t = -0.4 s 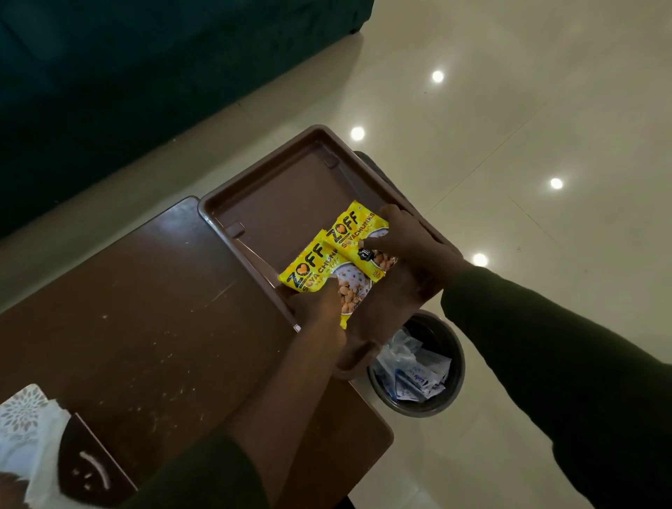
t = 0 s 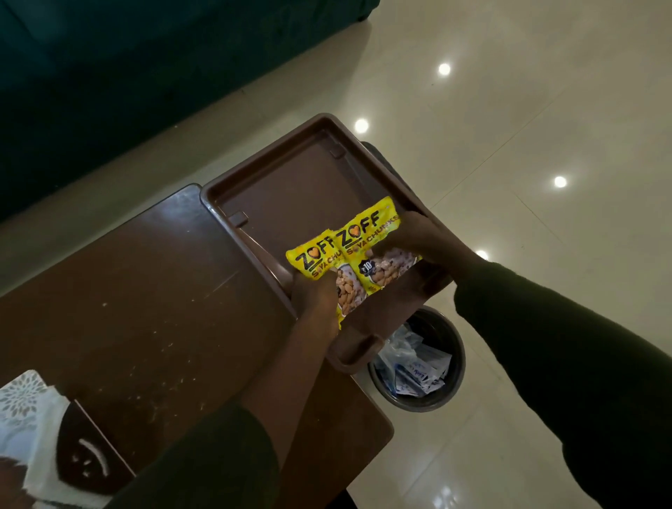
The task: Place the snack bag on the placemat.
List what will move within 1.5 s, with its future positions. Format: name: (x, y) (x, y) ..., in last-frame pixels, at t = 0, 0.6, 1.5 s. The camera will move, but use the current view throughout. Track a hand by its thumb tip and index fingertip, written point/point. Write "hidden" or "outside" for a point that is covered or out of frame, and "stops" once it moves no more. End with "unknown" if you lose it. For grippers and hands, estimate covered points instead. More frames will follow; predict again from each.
yellow Zoff soya chunks bag: (328, 273) (159, 264) outside
yellow Zoff soya chunks bag: (375, 245) (288, 211) outside
left hand: (335, 270)/(325, 262) (156, 262)/(118, 270) outside
right hand: (369, 253)/(380, 240) (282, 211)/(283, 205) outside

